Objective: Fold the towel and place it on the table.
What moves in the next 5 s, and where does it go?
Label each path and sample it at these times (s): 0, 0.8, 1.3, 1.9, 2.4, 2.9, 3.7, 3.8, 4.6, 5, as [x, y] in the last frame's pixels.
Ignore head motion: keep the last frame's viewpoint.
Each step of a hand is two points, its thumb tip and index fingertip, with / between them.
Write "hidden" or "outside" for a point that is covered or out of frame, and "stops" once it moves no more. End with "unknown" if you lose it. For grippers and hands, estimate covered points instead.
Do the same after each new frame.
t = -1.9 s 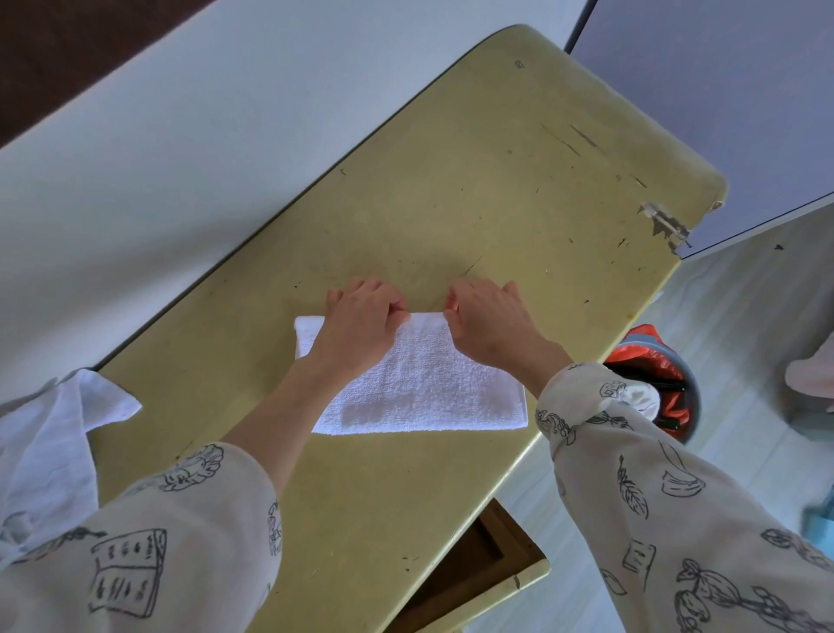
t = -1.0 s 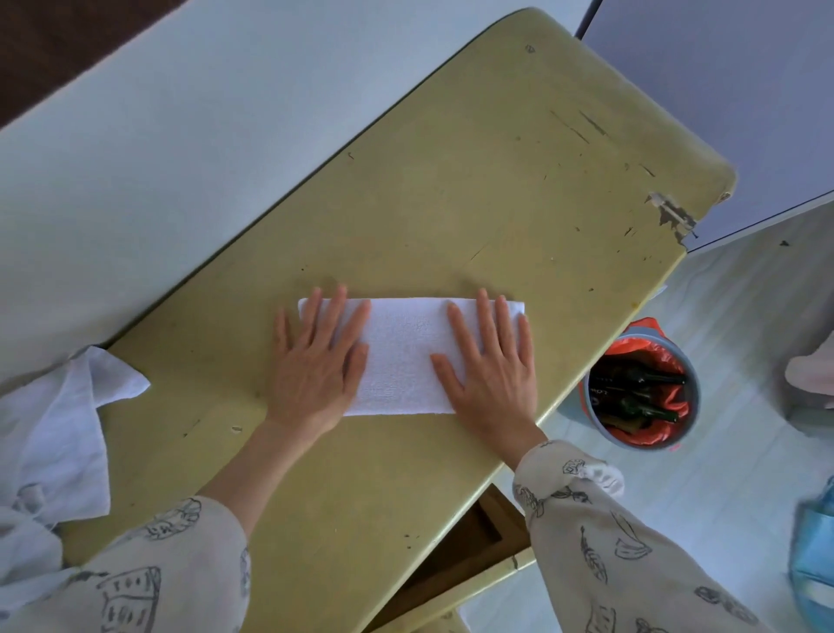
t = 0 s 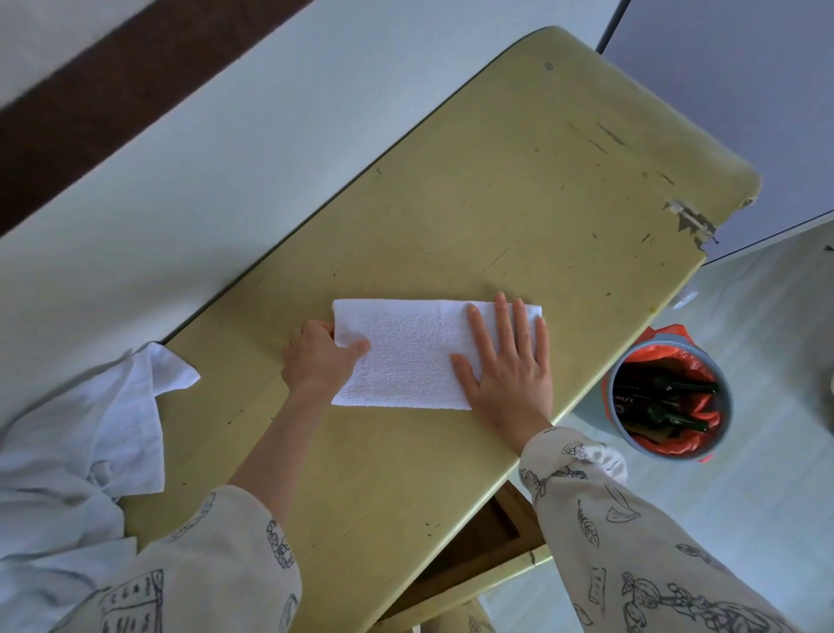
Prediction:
small white towel: [433, 354] [439, 352] [489, 347] [493, 351] stops
left hand: [372, 339]/[339, 341] [353, 306]/[351, 304] [510, 324]/[513, 322] [480, 358]/[505, 337] [479, 384]/[489, 358] [482, 387]/[488, 351] [466, 400]/[464, 349] [453, 400]/[461, 348] [431, 400]/[475, 345] [447, 407]/[446, 357]
right hand: [458, 351]/[476, 309] [470, 343]/[484, 297] [552, 356]/[529, 345] [532, 348]/[528, 351] [538, 353]/[541, 359] [535, 350]/[546, 356] [515, 368]/[519, 335] [513, 368]/[519, 334] [515, 410]/[512, 365] [514, 415]/[509, 368]

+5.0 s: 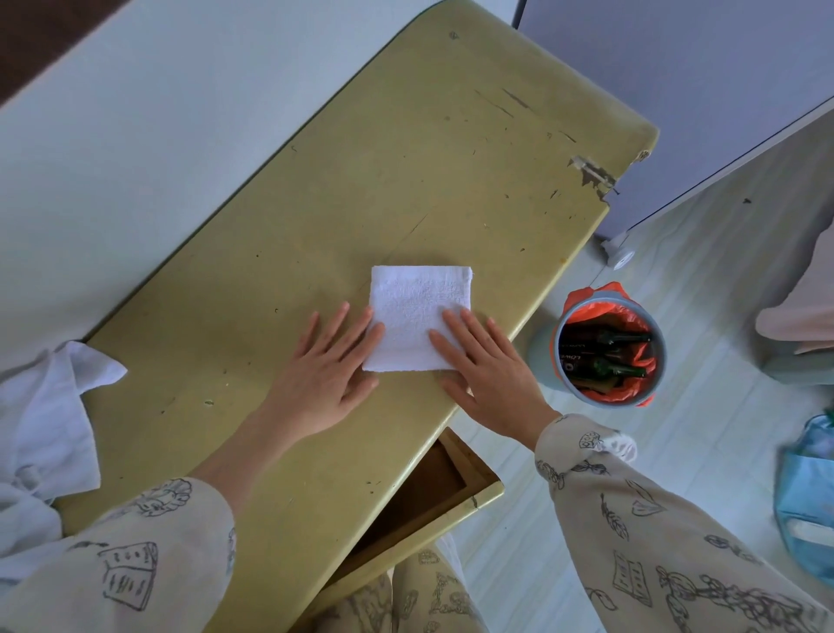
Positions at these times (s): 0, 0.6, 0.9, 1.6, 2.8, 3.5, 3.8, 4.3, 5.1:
small white towel: [418, 318] [423, 373] [441, 415] outside hidden hidden hidden hidden hidden
left hand: [377, 371]/[376, 325] [400, 458]/[400, 411] [412, 455]/[419, 419] outside unknown
right hand: [443, 372]/[436, 329] [482, 407]/[451, 383] [483, 427]/[474, 418] outside unknown

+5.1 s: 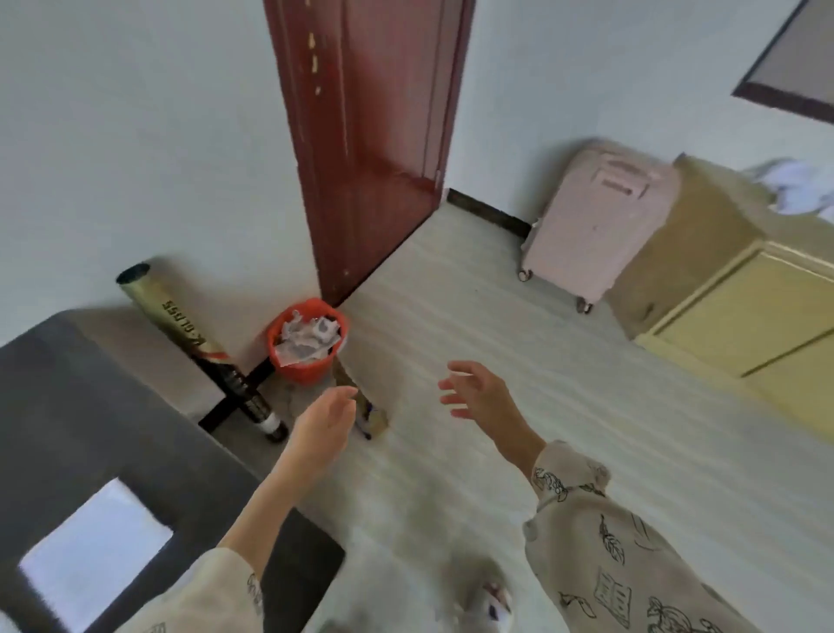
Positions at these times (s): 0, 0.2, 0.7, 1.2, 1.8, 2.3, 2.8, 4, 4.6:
left hand: [352, 406]/[355, 393] [528, 351]/[530, 345] [807, 291]/[817, 291] outside outside outside outside outside outside
right hand: [453, 378]/[445, 369] [646, 360]/[634, 352] outside outside outside outside outside outside outside

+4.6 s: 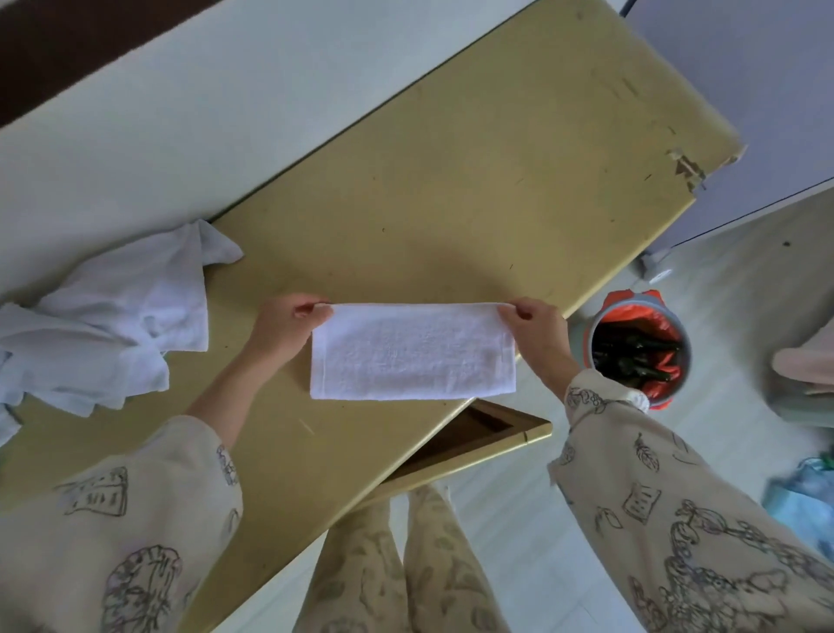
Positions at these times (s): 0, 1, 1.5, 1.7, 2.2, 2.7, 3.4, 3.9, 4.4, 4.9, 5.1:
small white towel: [413, 351] [412, 351] [411, 351] [410, 350] [379, 323] [381, 321] [427, 317] stops
left hand: [330, 309]/[331, 305] [323, 301]/[319, 301] [347, 316]/[320, 302] [339, 311]/[320, 305] [297, 300]/[286, 311] [304, 281]/[293, 278] [467, 311]/[459, 294] [396, 343]/[400, 315] [398, 375]/[403, 328] [368, 366]/[396, 322] [397, 374]/[414, 333]
right hand: [507, 306]/[499, 313] [505, 293]/[498, 289] [403, 347]/[406, 313] [398, 346]/[402, 310] [390, 322]/[395, 282] [423, 315]/[421, 286] [482, 315]/[468, 325] [471, 310]/[470, 315] [465, 316]/[471, 321] [465, 314]/[472, 321] [468, 309]/[471, 316]

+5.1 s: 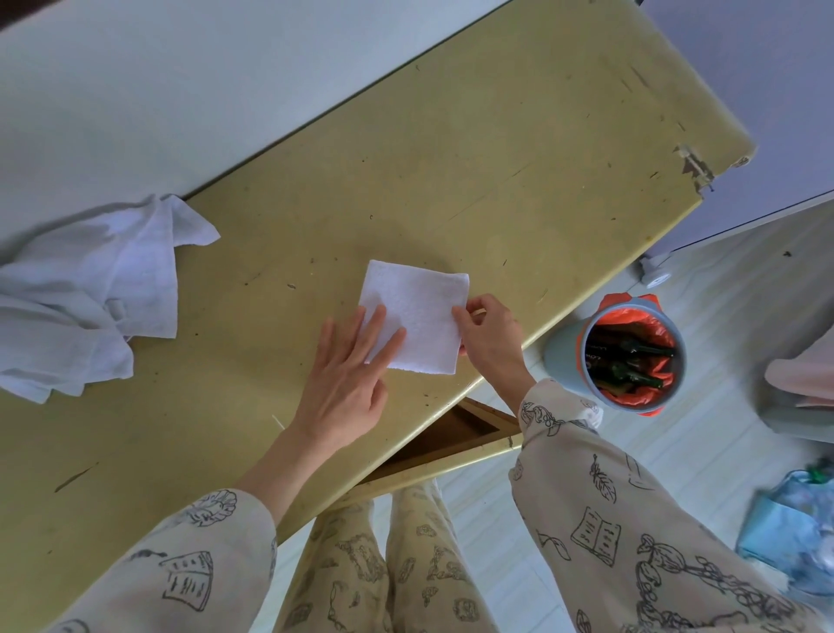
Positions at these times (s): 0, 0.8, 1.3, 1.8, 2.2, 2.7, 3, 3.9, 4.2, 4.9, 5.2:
small white towel: [414, 317] [418, 332] [445, 404] [730, 604] outside hidden hidden hidden hidden hidden hidden
left hand: [377, 372]/[398, 328] [407, 338]/[399, 298] [425, 408]/[431, 367] [627, 506]/[648, 475] outside outside unknown
right hand: [456, 306]/[459, 314] [451, 338]/[465, 301] [477, 388]/[479, 390] [738, 569]/[738, 556] outside unknown

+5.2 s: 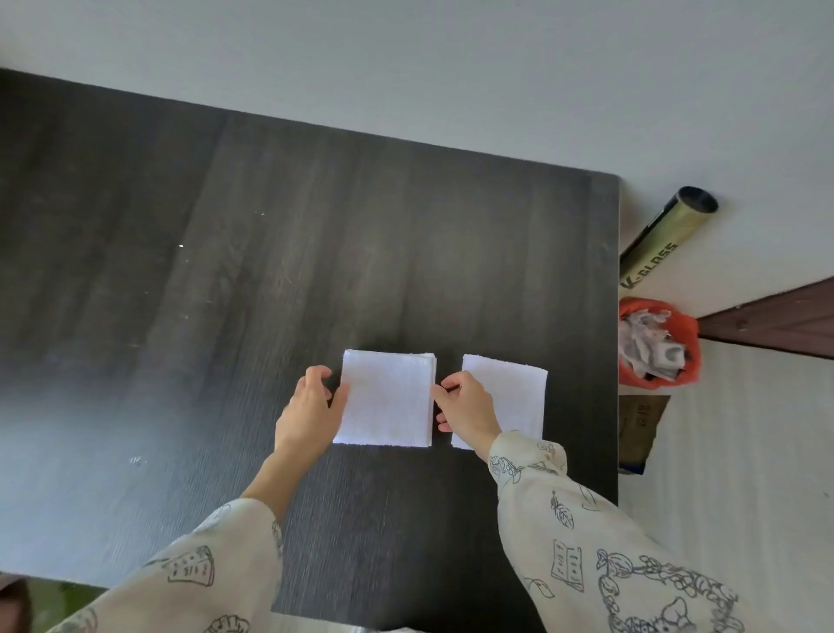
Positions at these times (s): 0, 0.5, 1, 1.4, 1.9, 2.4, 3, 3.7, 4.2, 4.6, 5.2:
small white towel: [386, 398] [441, 487] hidden hidden hidden hidden hidden hidden hidden hidden hidden
left hand: [343, 381]/[327, 372] [622, 506]/[622, 476] outside outside outside outside outside unknown
right hand: [434, 384]/[440, 385] [727, 547]/[718, 542] outside unknown

